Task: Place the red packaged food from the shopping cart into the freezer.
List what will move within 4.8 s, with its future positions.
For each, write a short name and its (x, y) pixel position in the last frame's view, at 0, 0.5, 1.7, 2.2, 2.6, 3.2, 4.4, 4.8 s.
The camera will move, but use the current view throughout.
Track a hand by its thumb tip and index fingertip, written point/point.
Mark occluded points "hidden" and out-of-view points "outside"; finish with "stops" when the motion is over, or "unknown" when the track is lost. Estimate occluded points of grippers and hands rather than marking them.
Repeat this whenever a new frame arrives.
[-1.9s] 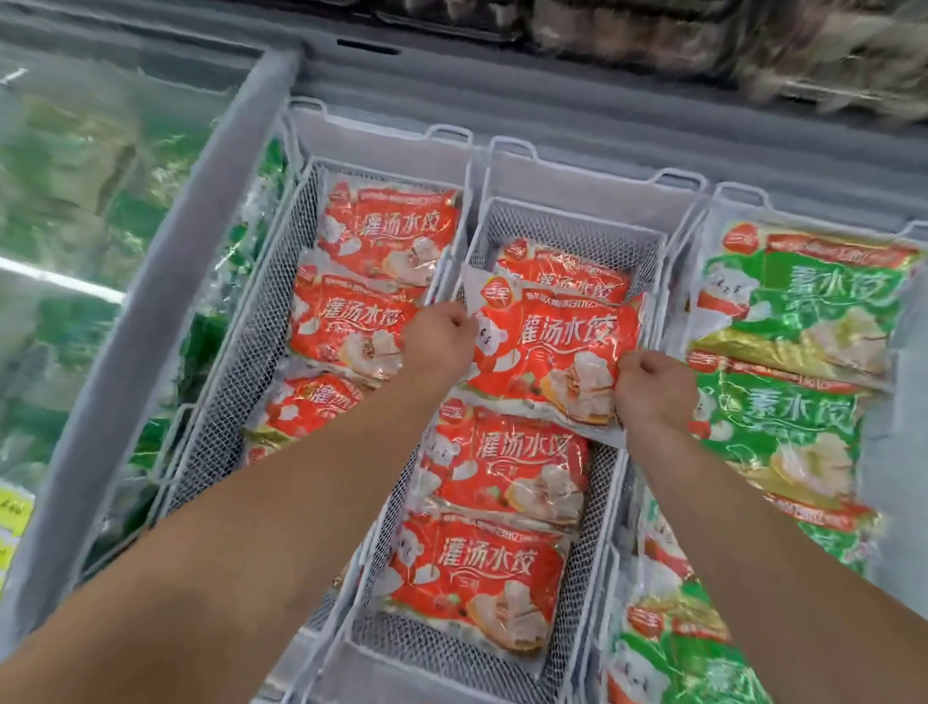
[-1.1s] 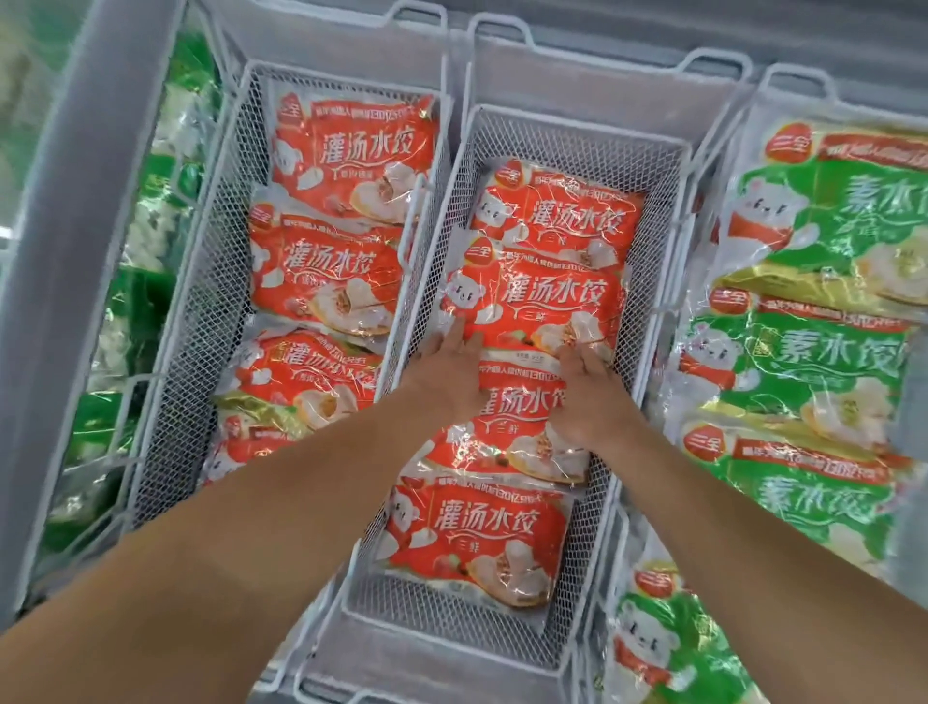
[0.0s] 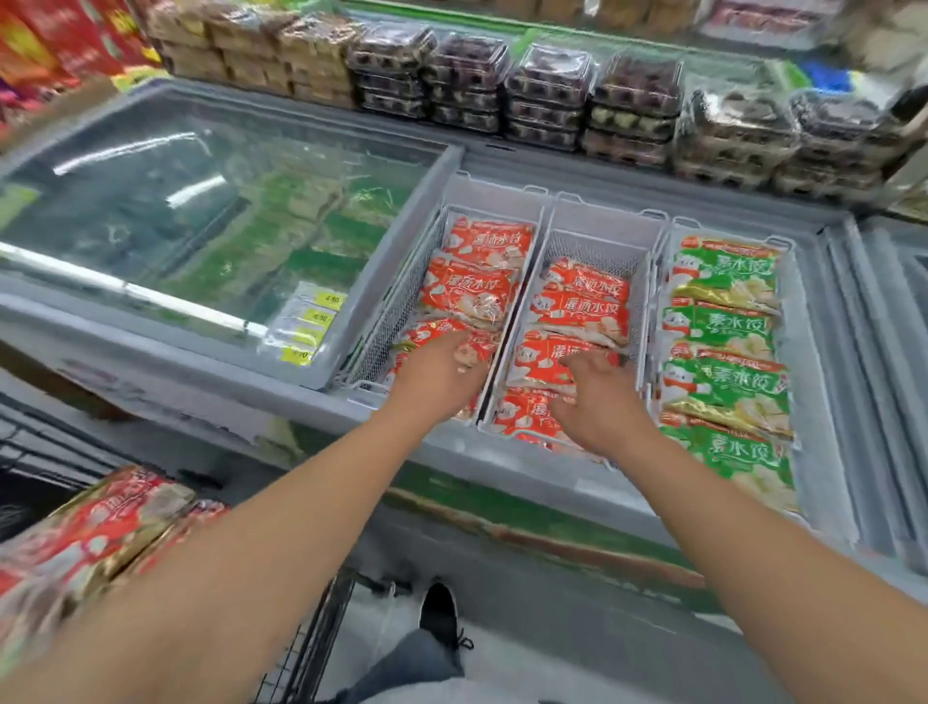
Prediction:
red and gold dumpling bag: hidden (174, 572) (174, 572) (174, 572) (169, 563) (148, 636) outside outside
left hand: (483, 363)/(465, 329) (343, 602)/(303, 541) outside (3, 679)/(19, 669) (81, 641)/(88, 653) (67, 699)/(78, 697) outside outside
right hand: (553, 402)/(565, 360) (452, 598)/(457, 520) outside (111, 691)/(139, 632) (145, 632)/(160, 615) (188, 589)/(210, 572) outside outside

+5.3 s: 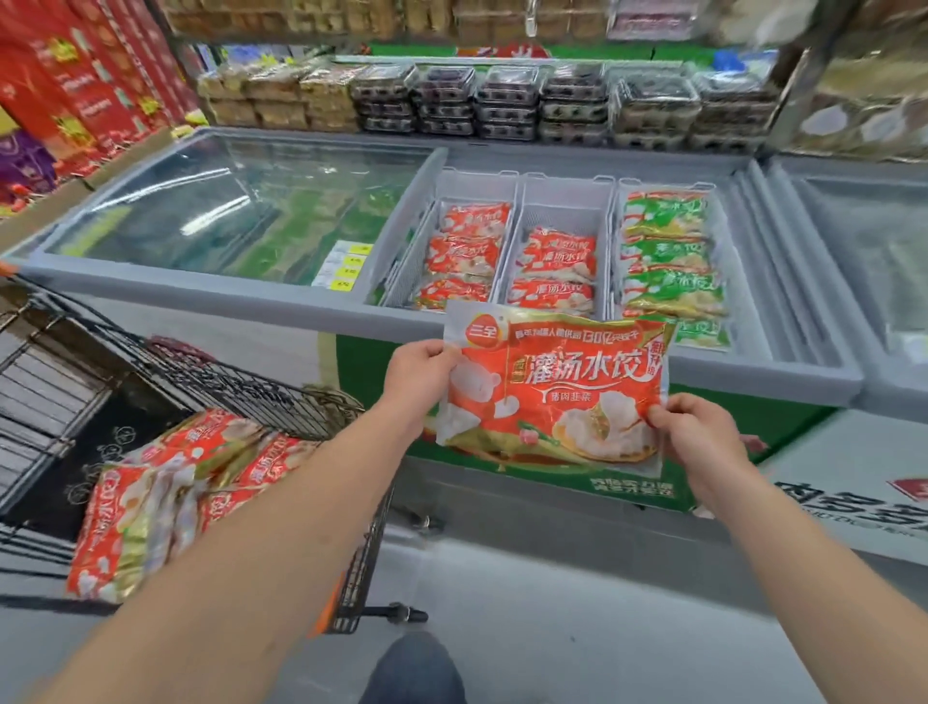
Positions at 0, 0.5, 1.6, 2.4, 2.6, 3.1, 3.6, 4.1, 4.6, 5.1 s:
red and gold dumpling bag: (557, 386) (557, 308) (563, 218) (559, 234) stops
left hand: (458, 350)/(470, 365) (490, 268)/(495, 270) (530, 198)/(530, 201) (539, 258)/(539, 239) (543, 244)/(537, 234) (525, 224)/(516, 216) (502, 268)/(484, 255) (378, 385)/(350, 372) (220, 520)/(190, 512) (190, 505)/(171, 516)
right hand: (646, 409)/(644, 415) (620, 312)/(620, 317) (599, 217)/(597, 220) (560, 262)/(572, 247) (563, 251)/(573, 242) (562, 235)/(570, 224) (546, 272)/(547, 249) (438, 363)/(429, 339) (308, 477)/(305, 451) (266, 454)/(261, 441)

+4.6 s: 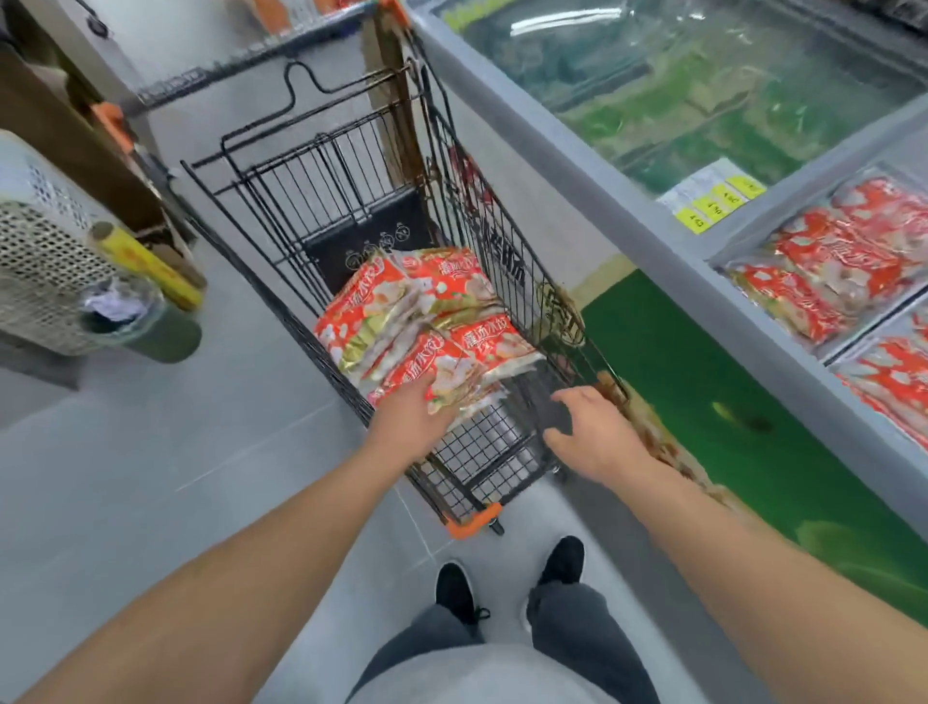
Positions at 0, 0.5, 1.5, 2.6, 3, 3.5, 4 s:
red and gold dumpling bag: (431, 373) (431, 373) (443, 368) (493, 322) (654, 356) outside outside
left hand: (455, 403)/(434, 370) (431, 355)/(410, 347) (416, 373)/(404, 372) (411, 329)/(419, 326) (541, 316)/(557, 323) (854, 422)/(866, 447) outside
right hand: (549, 430)/(555, 394) (511, 357)/(509, 335) (480, 341)/(480, 344) (573, 321)/(568, 318) (765, 407)/(753, 399) outside outside

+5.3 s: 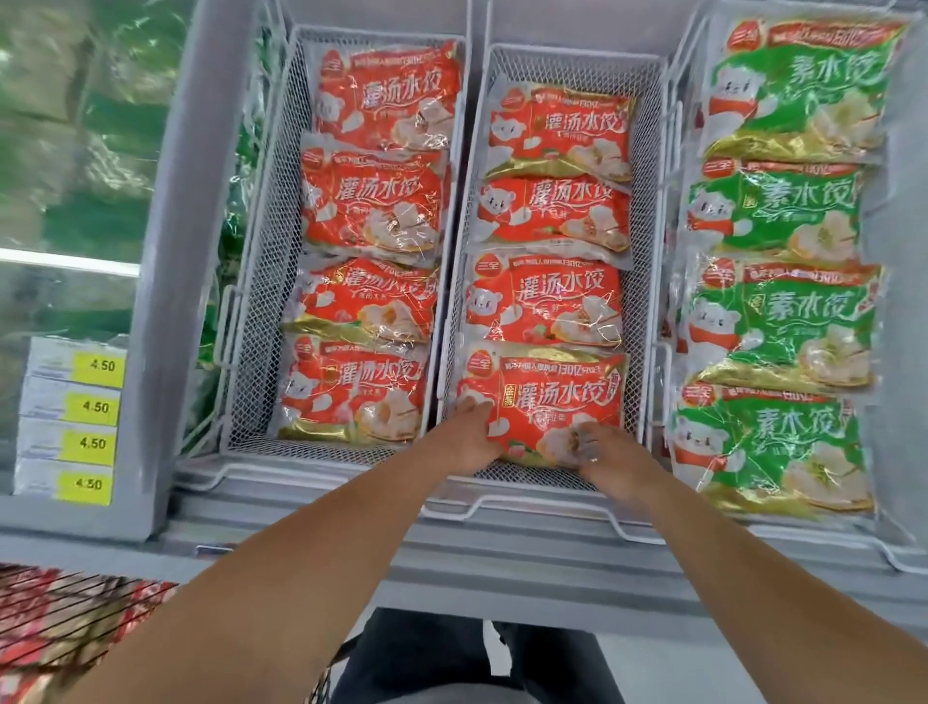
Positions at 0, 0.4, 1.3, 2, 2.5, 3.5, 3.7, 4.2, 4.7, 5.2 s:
red and gold dumpling bag: outside outside outside outside outside outside outside outside outside (602, 557)
left hand: (504, 444)/(493, 403) (480, 422)/(464, 401) outside outside outside outside outside outside outside (492, 614)/(483, 609)
right hand: (589, 463)/(578, 441) (575, 458)/(578, 414) outside outside outside/(136, 694) (151, 682)/outside outside outside outside (776, 641)/(758, 645)

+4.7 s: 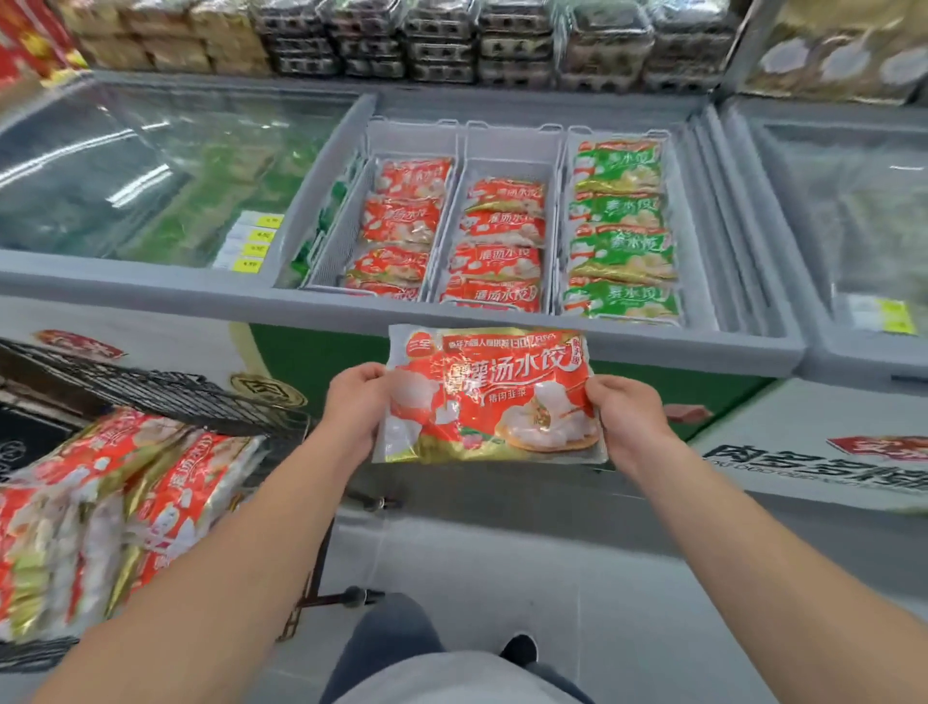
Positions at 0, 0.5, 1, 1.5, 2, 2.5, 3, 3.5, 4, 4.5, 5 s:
red and gold dumpling bag: (490, 395) (503, 291) (492, 233) (495, 245) (495, 256) stops
left hand: (409, 380)/(405, 390) (439, 271)/(436, 280) (448, 218)/(447, 225) (473, 246)/(469, 236) (478, 269)/(473, 253) (478, 241)/(468, 237) (455, 269)/(434, 257) (346, 391)/(321, 377) (124, 566)/(105, 559) (92, 533)/(87, 541) (127, 529)/(136, 540)
right hand: (584, 389)/(568, 389) (571, 284)/(561, 282) (539, 220)/(531, 226) (510, 246)/(523, 244) (509, 262)/(515, 251) (516, 246)/(524, 240) (515, 285)/(517, 265) (409, 371)/(404, 346) (224, 516)/(225, 484) (188, 481)/(195, 466) (211, 476)/(212, 475)

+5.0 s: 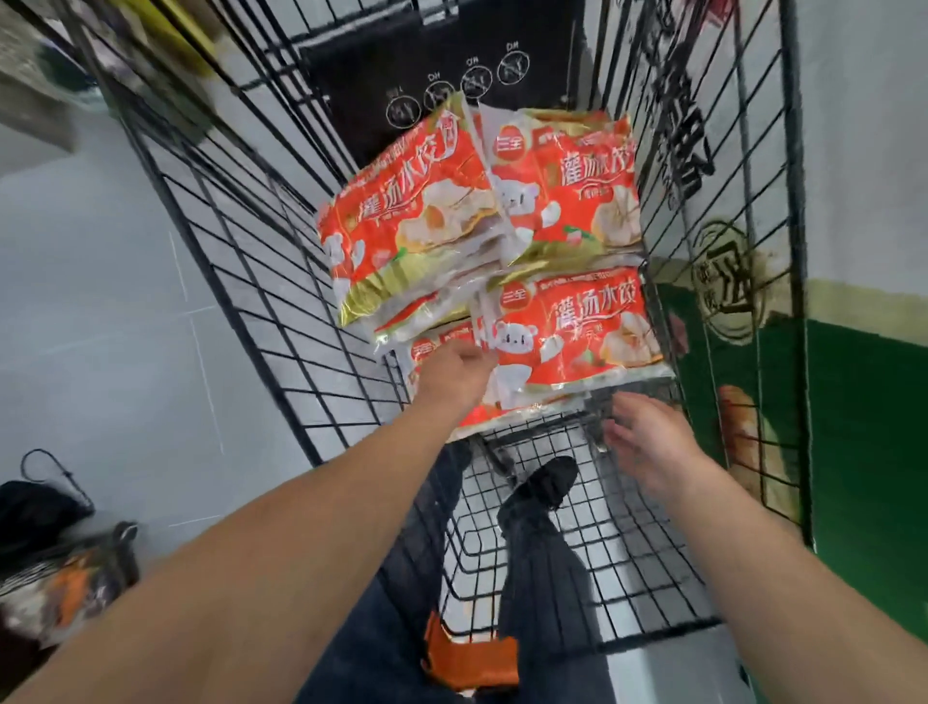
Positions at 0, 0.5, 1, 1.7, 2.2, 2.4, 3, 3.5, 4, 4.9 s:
red dumpling bag with white edges: (571, 328) (572, 335) (542, 374) (569, 426) outside outside outside outside outside outside
left hand: (497, 348)/(486, 348) (496, 350)/(496, 352) (470, 353)/(469, 355) (487, 351)/(485, 356) (651, 634)/(658, 676) outside unknown
right hand: (606, 399)/(609, 400) (592, 378)/(596, 381) (612, 376)/(616, 379) (669, 488)/(670, 497) outside outside unknown

